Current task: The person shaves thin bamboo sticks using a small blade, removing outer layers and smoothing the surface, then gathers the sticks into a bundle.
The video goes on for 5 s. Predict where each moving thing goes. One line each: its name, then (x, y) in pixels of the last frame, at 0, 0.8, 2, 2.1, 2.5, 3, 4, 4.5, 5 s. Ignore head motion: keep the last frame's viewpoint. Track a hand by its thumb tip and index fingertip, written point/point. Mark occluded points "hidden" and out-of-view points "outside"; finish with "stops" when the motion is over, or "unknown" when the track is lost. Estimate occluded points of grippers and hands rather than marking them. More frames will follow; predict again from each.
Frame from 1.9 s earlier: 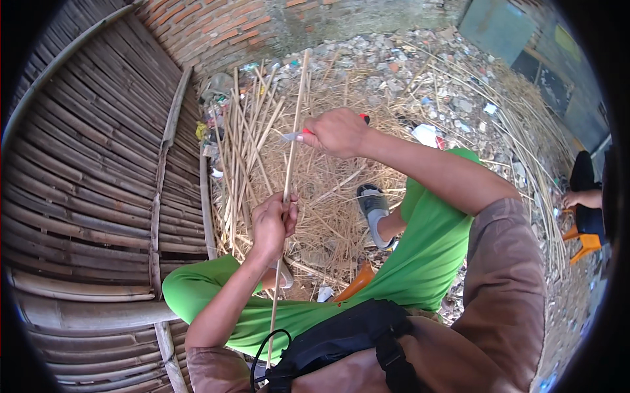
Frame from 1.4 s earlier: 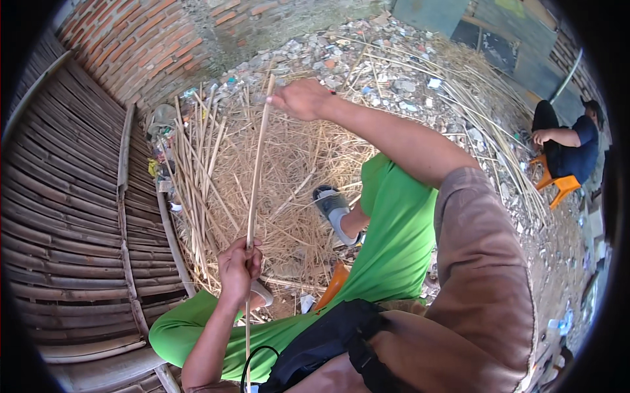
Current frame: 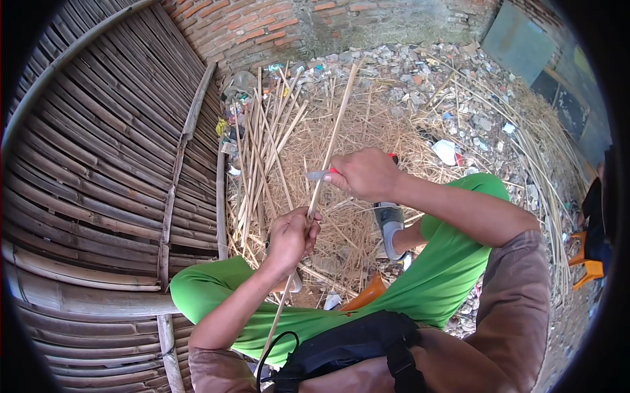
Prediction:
small red-handled knife: (335, 171) (371, 105) (287, 189) (289, 176) (365, 94) (410, 50) (345, 137) (356, 119) (383, 88)
thin bamboo stick: (309, 216) (310, 221) (212, 130) (203, 121) (218, 121) (291, 167) (318, 173) (317, 188) (311, 231)
left hand: (307, 221)/(320, 218) (300, 231)/(315, 232) (187, 80)/(183, 76) (169, 73)/(164, 69) (197, 131)/(198, 126) (296, 172)/(304, 170) (320, 168)/(331, 172) (319, 190)/(329, 193) (307, 243)/(320, 244)
right hand: (332, 171)/(349, 163) (363, 107)/(380, 110) (275, 203)/(285, 196) (279, 194)/(284, 188) (356, 103)/(358, 99) (404, 53)/(406, 48) (342, 145)/(353, 146) (360, 127)/(368, 127) (389, 94)/(393, 96)

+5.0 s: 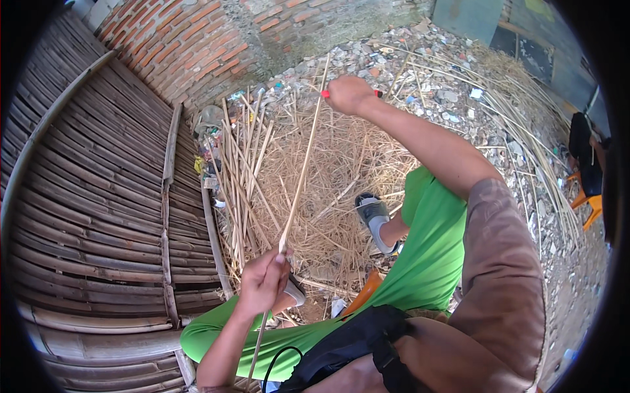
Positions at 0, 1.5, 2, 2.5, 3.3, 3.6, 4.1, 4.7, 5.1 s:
small red-handled knife: (328, 94) (298, 185) (298, 167) (321, 130) (298, 148) (295, 178) (291, 161) (389, 85) (294, 140)
thin bamboo stick: (282, 246) (286, 216) (285, 216) (295, 248) (278, 221) (285, 216) (277, 221) (243, 274) (218, 165)
left hand: (281, 257)/(294, 255) (290, 217)/(292, 217) (288, 217)/(291, 217) (294, 258)/(295, 259) (280, 232)/(280, 223) (286, 217)/(285, 209) (284, 228)/(284, 222) (243, 284)/(246, 280) (214, 162)/(203, 161)
right hand: (334, 99)/(340, 99) (306, 188)/(313, 183) (307, 171)/(312, 170) (327, 131)/(331, 131) (301, 150)/(313, 152) (302, 181)/(309, 179) (305, 157)/(312, 158) (383, 85)/(387, 84) (283, 154)/(292, 150)

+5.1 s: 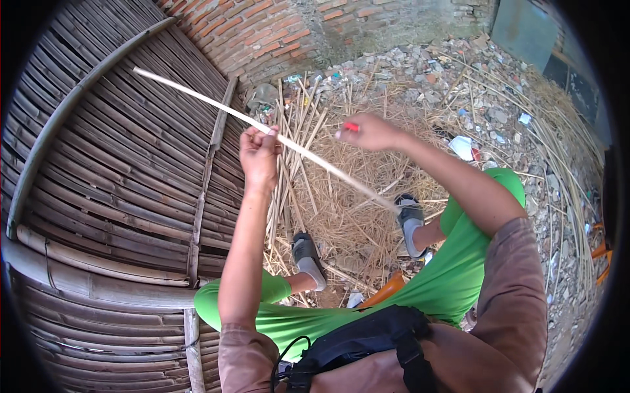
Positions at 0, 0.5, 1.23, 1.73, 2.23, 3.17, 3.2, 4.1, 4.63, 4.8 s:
small red-handled knife: (351, 127) (378, 119) (348, 139) (363, 132) (362, 127) (356, 157) (352, 159) (367, 149) (360, 158) (362, 157)
thin bamboo stick: (276, 136) (288, 146) (318, 183) (322, 195) (310, 215) (326, 220) (324, 221) (318, 260) (317, 271) (321, 265)
left hand: (272, 132)/(261, 129) (276, 144)/(272, 125) (322, 175)/(328, 178) (322, 196)/(329, 201) (310, 215)/(316, 219) (325, 225)/(330, 230) (323, 228)/(328, 233) (306, 285)/(316, 286) (306, 298)/(316, 300) (310, 287)/(319, 290)
right hand: (339, 138)/(348, 136) (378, 128)/(380, 125) (348, 143)/(356, 144) (365, 136)/(373, 139) (362, 132)/(372, 134) (366, 151)/(373, 152) (362, 156)/(369, 156) (368, 156)/(374, 159) (366, 162)/(371, 163) (361, 169)/(372, 172)

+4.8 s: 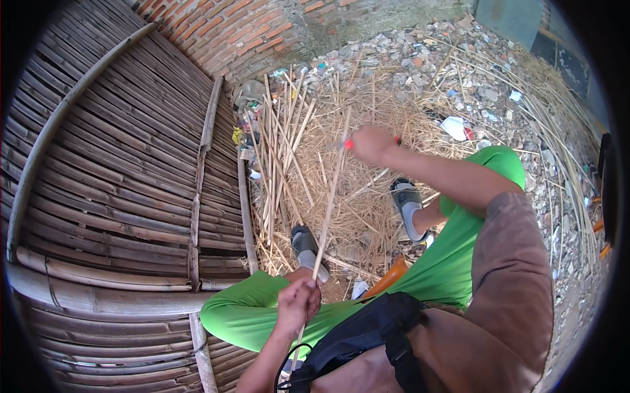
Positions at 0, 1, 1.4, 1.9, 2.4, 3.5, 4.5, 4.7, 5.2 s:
small red-handled knife: (350, 144) (333, 154) (403, 106) (358, 112) (403, 105) (406, 129) (403, 131) (405, 131) (409, 132)
thin bamboo stick: (319, 257) (304, 250) (315, 262) (219, 184) (261, 179) hidden hidden hidden hidden
bundle of shaved bamboo sticks: (276, 149) (276, 149) (276, 149) (276, 149) (276, 149) (267, 163) (273, 158) (267, 154) (245, 168)
left hand: (310, 280)/(319, 283) (304, 268)/(304, 272) (308, 280)/(309, 281) (216, 157)/(217, 156) (279, 181)/(265, 175) (283, 191)/(258, 191) (284, 187)/(271, 184) (273, 184)/(268, 180) (252, 192)/(244, 191)
right hand: (351, 156)/(361, 159) (349, 155)/(354, 155) (399, 110)/(402, 112) (358, 121)/(369, 120) (393, 114)/(410, 116) (398, 143)/(407, 131) (395, 144)/(405, 132) (399, 143)/(407, 130) (405, 145)/(409, 133)

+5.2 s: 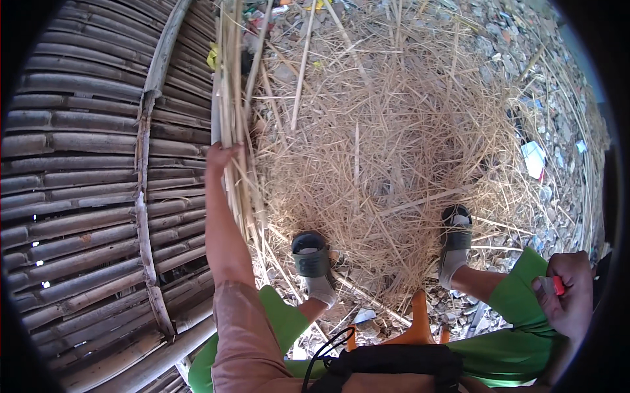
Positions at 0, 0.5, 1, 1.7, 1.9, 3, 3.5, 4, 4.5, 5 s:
small red-handled knife: (557, 285) (555, 282) (560, 289) (523, 354) (500, 383) (542, 302) (567, 267) (537, 250) (395, 72) (404, 164)
split bamboo stick: (303, 64) (312, 55) (326, 55) (321, 110) (296, 79) (218, 50) (20, 182) hidden hidden hidden
pile of bamboo shavings: (389, 165) (389, 165) (389, 165) (389, 165) (389, 165) (389, 165) (389, 165) (389, 165) (379, 192) (383, 196)
left hand: (243, 147)/(231, 142) (304, 97)/(291, 89) (328, 86)/(329, 84) (335, 142)/(336, 127) (338, 155)/(334, 130) (226, 34)/(248, 47) unknown
right hand: (540, 289)/(556, 289) (537, 284)/(553, 283) (540, 289)/(559, 292) (517, 355)/(530, 345) (492, 390)/(513, 374) (532, 316)/(543, 313) (555, 276)/(569, 282) (524, 265)/(542, 264) (389, 78)/(394, 73) (410, 173)/(408, 164)

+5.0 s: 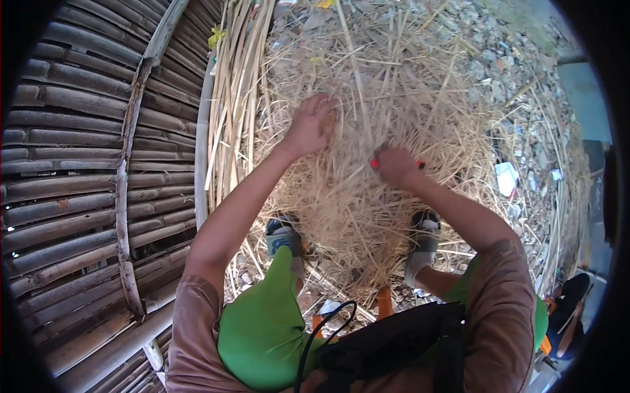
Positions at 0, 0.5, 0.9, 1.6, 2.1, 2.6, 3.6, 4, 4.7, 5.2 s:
small red-handled knife: (377, 163) (388, 68) (355, 61) (388, 187) (379, 76) (378, 77) (387, 77) (389, 49) (463, 36) (542, 41)
pile of bamboo shavings: (354, 192) (361, 204) (352, 221) (363, 217) (356, 225) (355, 228) (356, 226) (358, 223) (376, 212) (376, 212)
small bunch of bamboo strips: (362, 88) (362, 88) (362, 88) (362, 88) (362, 88) (378, 85) (390, 85) (391, 63) outside hidden
left hand: (328, 128)/(336, 101) (346, 200)/(352, 183) (352, 238)/(350, 227) (344, 202)/(358, 173) (340, 225)/(353, 199) (336, 227)/(348, 201) (338, 221)/(347, 200) (339, 223)/(350, 201) (355, 127)/(371, 87) (423, 103)/(414, 78)
right hand: (382, 172)/(381, 163) (377, 84)/(378, 82) (358, 72)/(365, 49) (395, 183)/(391, 178) (366, 81)/(394, 70) (374, 84)/(403, 72) (383, 82)/(392, 82) (388, 57)/(399, 56) unknown

